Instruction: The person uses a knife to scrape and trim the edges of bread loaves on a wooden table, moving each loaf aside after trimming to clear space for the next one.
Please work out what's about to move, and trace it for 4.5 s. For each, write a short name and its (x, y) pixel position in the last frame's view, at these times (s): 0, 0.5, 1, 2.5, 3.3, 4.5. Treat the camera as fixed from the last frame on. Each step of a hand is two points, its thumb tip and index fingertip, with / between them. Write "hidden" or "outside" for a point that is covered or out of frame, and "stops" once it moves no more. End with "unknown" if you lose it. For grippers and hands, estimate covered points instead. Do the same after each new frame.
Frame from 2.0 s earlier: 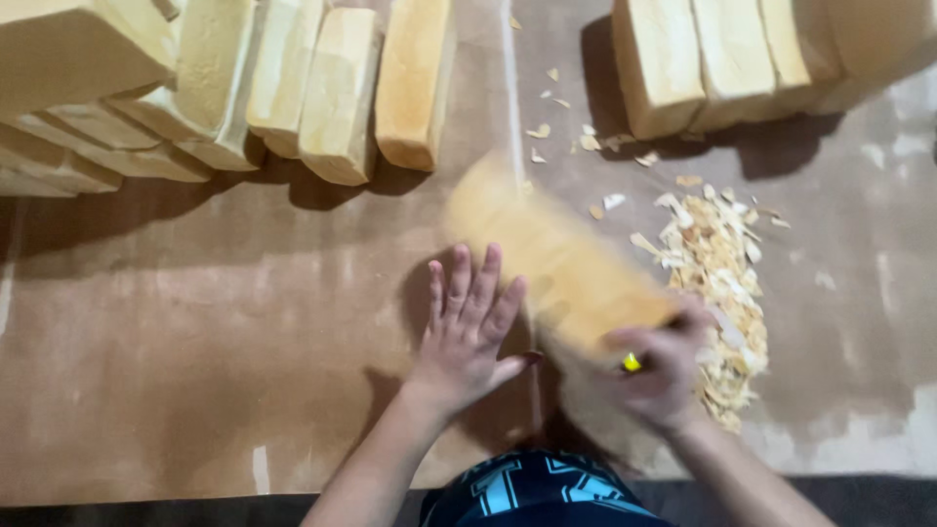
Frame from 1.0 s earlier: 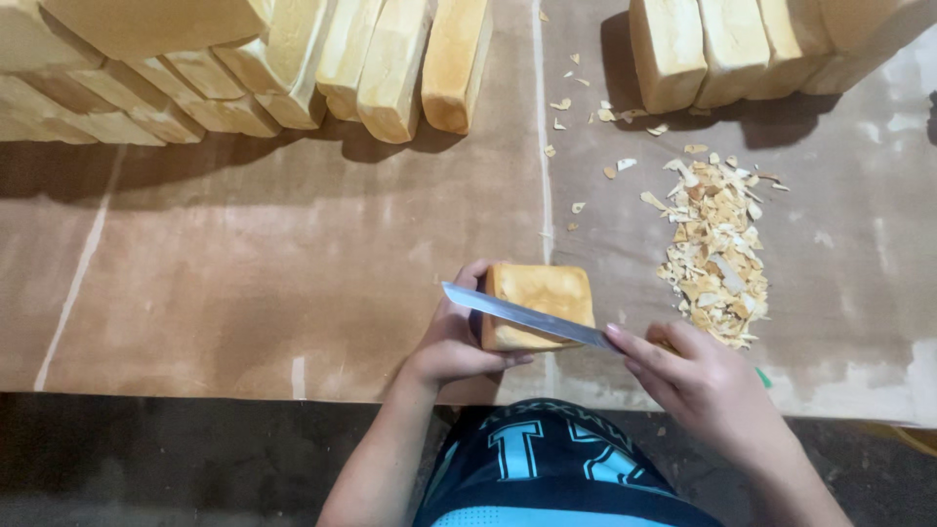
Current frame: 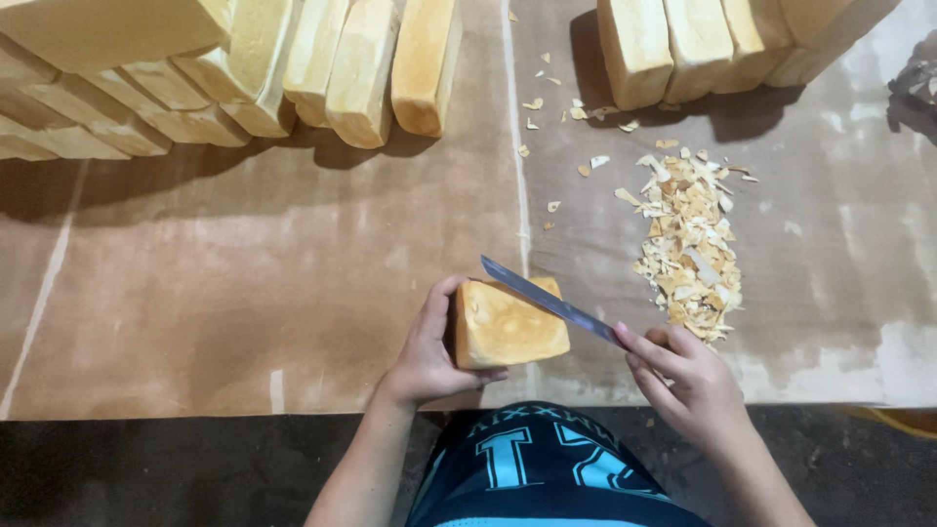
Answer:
long knife with yellow-green handle: (593, 325) (597, 343) (664, 303) (544, 350) (570, 346) (522, 272)
rectangular bread loaf: (508, 322) (494, 317) (485, 328) (506, 332) (521, 347) (426, 323)
left hand: (505, 373)/(469, 275) (490, 370)/(453, 279) (508, 370)/(472, 277) (519, 397)/(468, 290) (555, 403)/(509, 308) (397, 385)/(351, 317)
right hand: (626, 358)/(610, 323) (635, 375)/(619, 341) (650, 350)/(657, 314) (588, 381)/(561, 344) (600, 370)/(578, 335) (519, 297)/(507, 286)

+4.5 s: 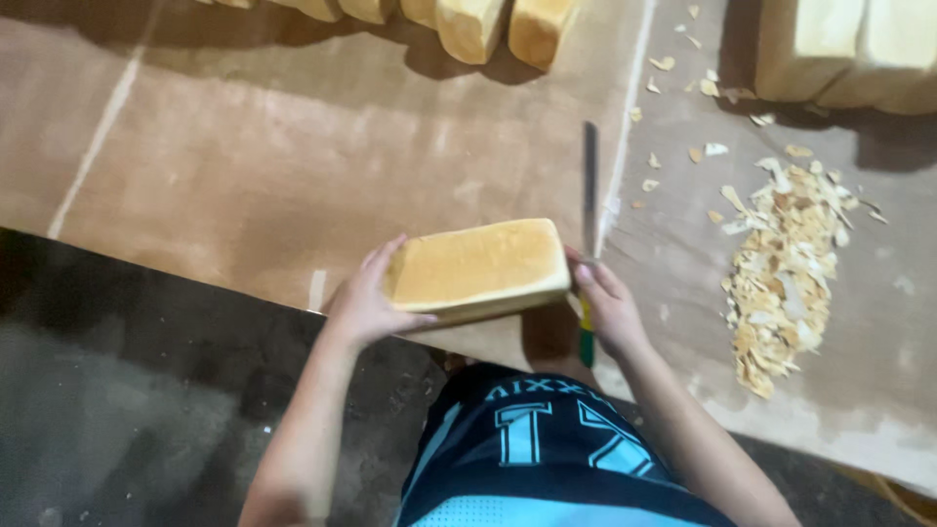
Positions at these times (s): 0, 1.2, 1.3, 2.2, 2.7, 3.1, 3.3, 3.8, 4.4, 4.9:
long knife with yellow-green handle: (589, 246) (558, 318) (550, 314) (529, 330) (520, 358) (572, 324) (570, 326) (550, 345) (517, 315) (497, 308)
rectangular bread loaf: (476, 272) (493, 249) (491, 246) (480, 246) (480, 246) (475, 244) (474, 240) (477, 247) (477, 246) (470, 251)
left hand: (430, 326)/(399, 243) (460, 305)/(436, 250) (461, 303)/(437, 249) (416, 350)/(386, 296) (383, 334)/(379, 338) (453, 346)/(425, 296) (480, 331)/(454, 284) (436, 371)/(416, 316) (365, 391)/(361, 394) (391, 300)/(387, 278)
right hand: (579, 271)/(566, 255) (572, 342)/(561, 303) (562, 337)/(548, 299) (546, 351)/(518, 315) (544, 378)/(511, 343) (587, 346)/(563, 308) (585, 349)/(559, 310) (558, 363)/(531, 328) (532, 333)/(506, 300) (511, 329)/(485, 299)

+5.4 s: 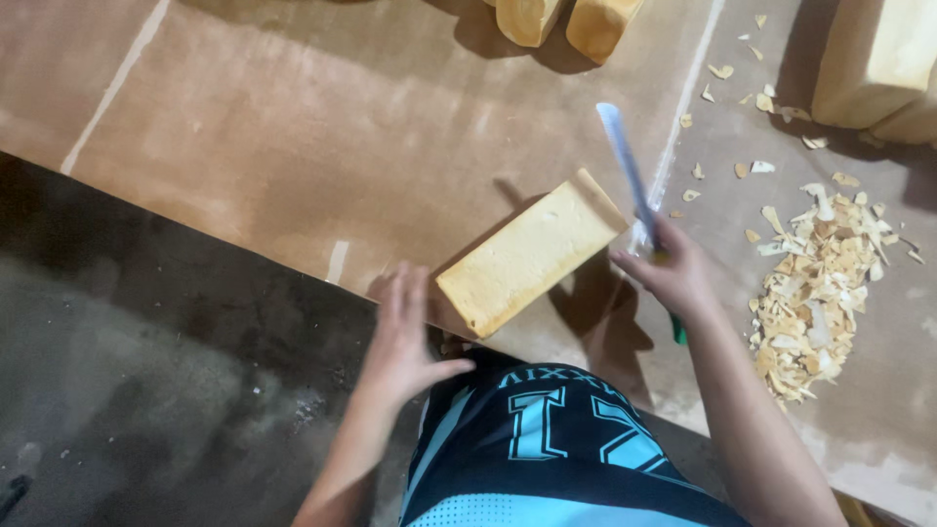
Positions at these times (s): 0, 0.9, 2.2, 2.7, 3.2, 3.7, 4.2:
long knife with yellow-green handle: (644, 217) (581, 239) (665, 241) (669, 268) (659, 387) (701, 386) (675, 360)
rectangular bread loaf: (530, 255) (484, 228) outside outside stops
rectangular bread loaf: hidden hidden outside (509, 247) (624, 330) (614, 336) (595, 342)
left hand: (467, 366)/(422, 265) (483, 300)/(474, 225) outside (589, 285)/(609, 205) (600, 389)/(622, 276) (592, 386)/(595, 282) (576, 391)/(575, 286)
right hand: (610, 256)/(634, 225) (596, 263)/(603, 237) (914, 137)/outside (678, 308)/(687, 276) (713, 441)/(706, 402) (716, 424)/(724, 398) (707, 403)/(711, 372)

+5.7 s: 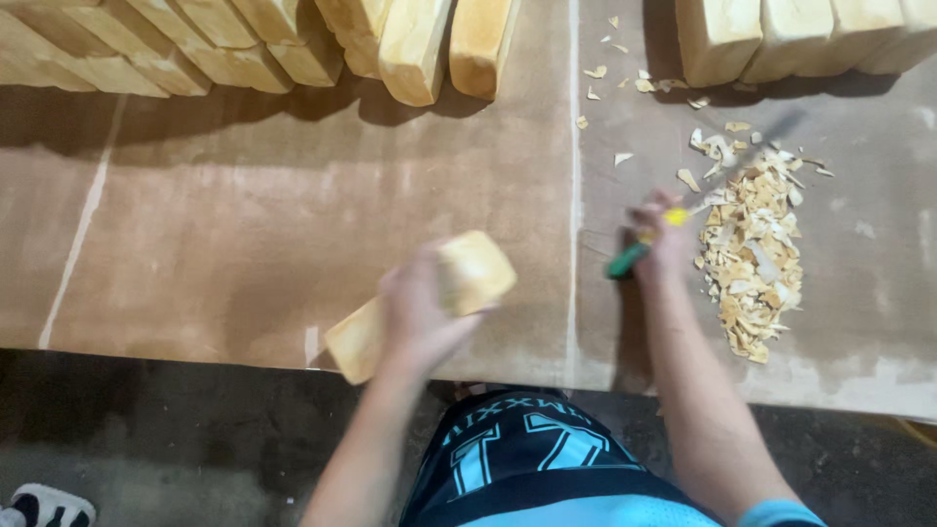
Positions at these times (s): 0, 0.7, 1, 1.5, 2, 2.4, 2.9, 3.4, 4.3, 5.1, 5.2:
long knife with yellow-green handle: (700, 201) (621, 247) (602, 315) (621, 348) (589, 314) (657, 319) (654, 345) (687, 270) (619, 250) (614, 331) (592, 367)
rectangular bread loaf: (422, 305) (460, 296) (508, 295) (532, 300) (532, 308) (541, 311) (543, 303) (499, 287) (514, 322) (458, 250) (460, 248)
left hand: (490, 313)/(445, 241) (479, 350)/(428, 258) (510, 351)/(473, 230) (537, 357)/(491, 251) (553, 364)/(506, 257) (555, 360)/(503, 258) (547, 352)/(497, 259) (595, 310)/(574, 230) (476, 339)/(439, 277) (433, 277)/(412, 232) (448, 276)/(409, 220)
right hand: (644, 211)/(655, 192) (613, 283)/(610, 252) (648, 346)/(626, 314) (632, 363)/(612, 333) (633, 353)/(615, 316) (674, 346)/(664, 313) (685, 371)/(678, 342) (670, 301)/(667, 278) (601, 277)/(591, 260) (628, 357)/(622, 334) (607, 371)/(592, 352)

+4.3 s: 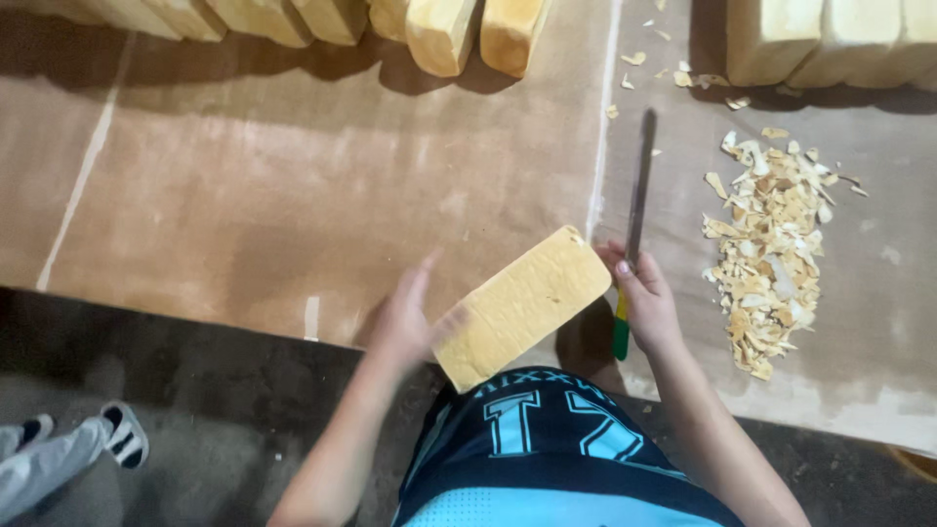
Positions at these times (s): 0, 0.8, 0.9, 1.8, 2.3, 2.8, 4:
long knife with yellow-green handle: (634, 242) (618, 323) (593, 358) (634, 293) (634, 293) (617, 290) (674, 356)
rectangular bread loaf: (520, 309) (467, 229) (471, 227) outside outside outside outside
rectangular bread loaf: (772, 40) (772, 40) (772, 40) outside outside (541, 169) (669, 364)
left hand: (479, 323)/(445, 254) (439, 254)/(421, 205) (454, 255)/(419, 193) (474, 8)/outside outside (568, 307)/(584, 235) (565, 359)/(554, 259)
right hand: (613, 269)/(604, 249) (630, 352)/(627, 328) (608, 364)/(595, 344) (781, 74)/(833, 22) (755, 39)/outside (615, 321)/(621, 271) (713, 397)/(714, 361)

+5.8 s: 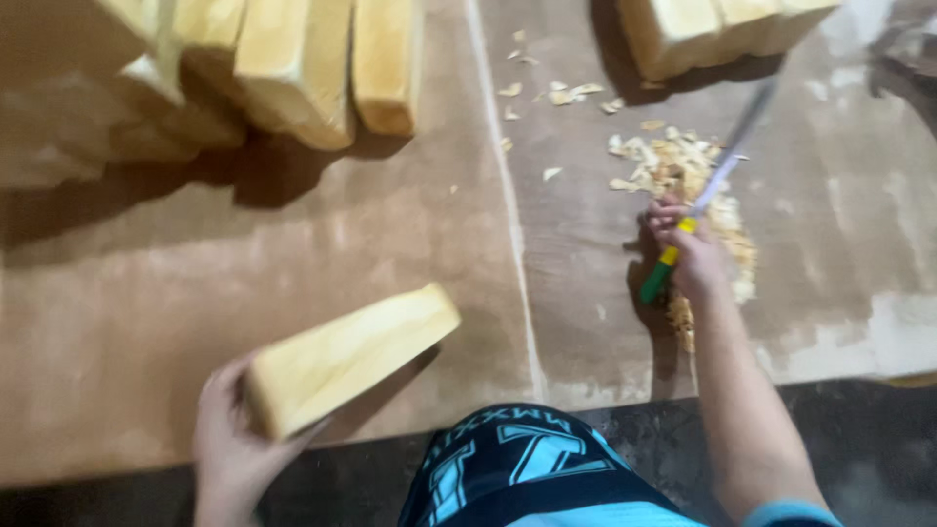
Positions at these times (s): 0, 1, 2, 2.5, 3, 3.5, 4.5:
long knife with yellow-green handle: (706, 195) (576, 364) (576, 328) (627, 313) (541, 339) (548, 332) (527, 292)
rectangular bread loaf: (351, 360) (524, 315) (512, 310) (435, 359) (414, 331) (419, 334) (421, 341)
left hand: (323, 421)/(256, 368) (519, 379)/(484, 284) (517, 370)/(477, 276) (515, 313)/(481, 234) (449, 376)/(408, 308) (444, 382)/(407, 314) (376, 434)/(294, 357)
right hand: (661, 239)/(658, 204) (601, 380)/(577, 359) (613, 364)/(603, 334) (637, 349)/(638, 319) (564, 361)/(548, 339) (554, 348)/(540, 324) (538, 316)/(536, 316)

